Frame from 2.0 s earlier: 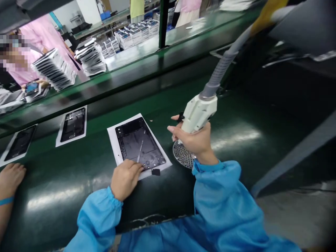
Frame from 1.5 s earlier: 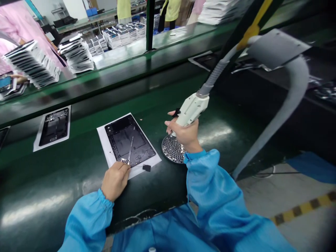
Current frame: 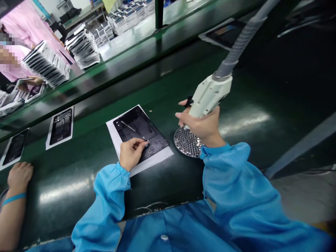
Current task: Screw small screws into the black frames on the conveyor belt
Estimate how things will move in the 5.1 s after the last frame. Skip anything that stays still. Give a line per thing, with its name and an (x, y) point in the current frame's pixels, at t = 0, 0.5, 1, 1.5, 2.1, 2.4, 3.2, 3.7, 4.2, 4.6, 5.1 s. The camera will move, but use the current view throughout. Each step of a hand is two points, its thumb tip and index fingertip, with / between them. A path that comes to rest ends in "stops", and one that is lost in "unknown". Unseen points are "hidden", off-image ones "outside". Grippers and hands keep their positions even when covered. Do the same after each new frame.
white electric screwdriver: (209, 96) (212, 95) (216, 97) (184, 113) (168, 121) (167, 121) (208, 92) (200, 96) (200, 96) (163, 108) (161, 112)
black tablet frame with white sheet: (140, 135) (140, 135) (140, 135) (137, 130) (134, 129) (134, 129) (136, 129) (137, 129) (136, 129) (135, 129) (134, 129)
small circuit board with ribbon cable: (145, 141) (152, 151) (153, 151) (151, 145) (153, 145) (152, 145) stops
left hand: (147, 142)/(146, 144) (151, 151)/(150, 150) (152, 153)/(152, 153) (152, 151)/(155, 146) (154, 151)/(157, 146) (153, 150)/(156, 146) (150, 149)/(150, 141) (150, 150)/(149, 141) (149, 152)/(149, 144) (151, 152)/(151, 144) (153, 152)/(152, 144)
right hand: (175, 113)/(180, 108) (176, 112)/(179, 107) (176, 114)/(181, 106) (152, 130)/(156, 121) (145, 134)/(146, 128) (144, 135)/(146, 128) (172, 115)/(177, 105) (170, 116)/(174, 108) (169, 116)/(174, 107) (140, 127)/(143, 119) (139, 130)/(142, 122)

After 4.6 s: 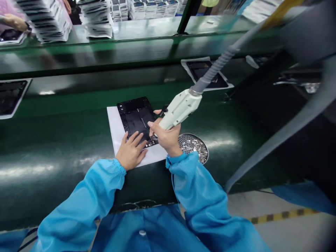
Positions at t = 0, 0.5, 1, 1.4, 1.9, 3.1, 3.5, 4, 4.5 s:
white electric screwdriver: (181, 109) (176, 113) (178, 114) (180, 117) (188, 113) (226, 106) (242, 106) (177, 111) (172, 115)
left hand: (147, 149)/(147, 142) (148, 150)/(148, 142) (148, 150)/(147, 141) (147, 150)/(147, 149) (146, 150)/(146, 149) (145, 149)/(144, 149) stops
right hand: (150, 122)/(155, 114) (146, 124)/(151, 117) (143, 128)/(149, 118) (141, 132)/(145, 121) (149, 128)/(155, 118) (184, 117)/(193, 110) (186, 117)/(198, 108) (145, 124)/(151, 115) (143, 128)/(147, 121)

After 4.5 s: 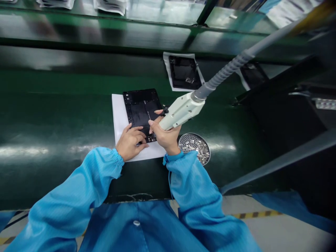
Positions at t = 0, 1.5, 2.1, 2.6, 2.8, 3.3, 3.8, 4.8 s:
white electric screwdriver: (183, 111) (247, 112) (193, 110) (184, 117) (183, 117) (267, 106) (264, 110) (273, 114)
black tablet frame with white sheet: (143, 114) (147, 113) (143, 112) (144, 113) (144, 113) (146, 114) (147, 111) (150, 128)
left hand: (147, 145)/(145, 145) (145, 140)/(146, 139) (145, 141)/(145, 141) (144, 138)/(147, 140) (144, 139)/(147, 140) (142, 138)/(142, 139) (184, 145)/(183, 147) (131, 149)/(128, 147)
right hand: (149, 120)/(155, 113) (198, 117)/(207, 111) (155, 120)/(160, 118) (148, 127)/(153, 123) (148, 127)/(153, 123) (215, 112)/(227, 107) (227, 111)/(239, 115) (224, 116)/(242, 110)

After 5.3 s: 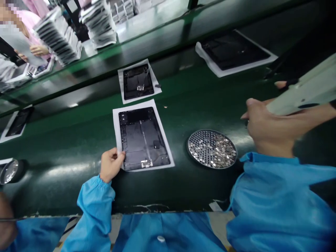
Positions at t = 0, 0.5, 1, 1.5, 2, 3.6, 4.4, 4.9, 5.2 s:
white electric screwdriver: (310, 87) (289, 89) (278, 89) (283, 85) (257, 88) hidden (264, 100) (243, 104) (240, 103)
black tablet frame with white sheet: (144, 138) (96, 96) (88, 93) (69, 105) stops
black tablet frame with white sheet: (138, 81) (138, 81) (138, 81) (138, 81) (132, 70) (153, 130) (152, 129) stops
small circuit board with ribbon cable: (146, 163) (99, 115) (90, 107) (89, 106) (89, 106) hidden hidden hidden hidden
small circuit board with ribbon cable: (140, 87) (140, 87) (140, 87) (140, 87) (132, 79) (160, 135) (160, 131) stops
left hand: (124, 151)/(119, 159) (77, 105)/(73, 107) (99, 115)/(98, 113) (106, 122)/(107, 119) (120, 106)/(123, 104) (160, 142)/(156, 130) (160, 153)/(160, 154) stops
right hand: (242, 101)/(264, 89) (239, 98)/(251, 94) (235, 98)/(244, 101) (230, 102)/(237, 99) (237, 98)/(249, 100) unknown

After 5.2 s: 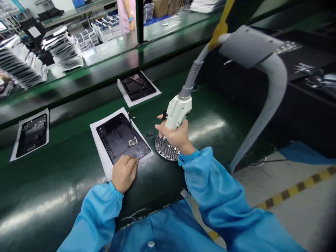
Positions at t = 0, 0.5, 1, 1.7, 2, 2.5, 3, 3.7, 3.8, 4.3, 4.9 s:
white electric screwdriver: (177, 112) (176, 113) (180, 114) (186, 112) (190, 112) (195, 109) (153, 124) (149, 130) (146, 130) (199, 107) (188, 109)
black tablet frame with white sheet: (122, 139) (122, 139) (125, 140) (125, 140) (125, 140) (123, 141) (119, 137) (117, 135) (116, 136) (120, 136) (121, 135)
small circuit board with ribbon cable: (133, 141) (133, 141) (134, 140) (134, 158) (134, 159) (133, 159) (134, 153) stops
left hand: (137, 161)/(138, 161) (137, 162)/(138, 161) (132, 142)/(131, 139) (133, 158)/(134, 160) (134, 159)/(132, 159) (135, 164)/(138, 161) (136, 158)/(140, 156) (137, 158)/(140, 155) (136, 158)/(140, 155) (135, 157)/(135, 150) (133, 158)/(132, 151)
right hand: (156, 125)/(158, 119) (156, 125)/(158, 123) (157, 125)/(163, 130) (157, 127)/(165, 132) (157, 128)/(165, 131) (158, 127)/(163, 124) (129, 139)/(130, 136) (127, 143)/(130, 142) (127, 142)/(130, 141) (164, 122)/(169, 114) (161, 124)/(164, 117)

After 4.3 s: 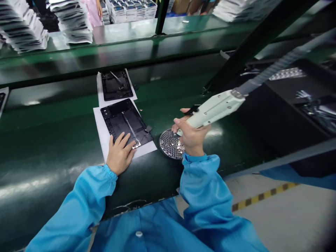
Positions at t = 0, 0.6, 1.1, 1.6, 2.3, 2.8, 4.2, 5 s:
white electric screwdriver: (216, 109) (203, 110) (203, 110) (181, 108) (150, 120) (223, 100) (220, 107) (154, 124)
right hand: (174, 119)/(181, 111) (170, 120)/(175, 114) (169, 120)/(174, 114) (146, 123)/(150, 115) (127, 131)/(130, 127) (172, 115)/(179, 109) (170, 119)/(178, 112) (128, 137)/(130, 131)

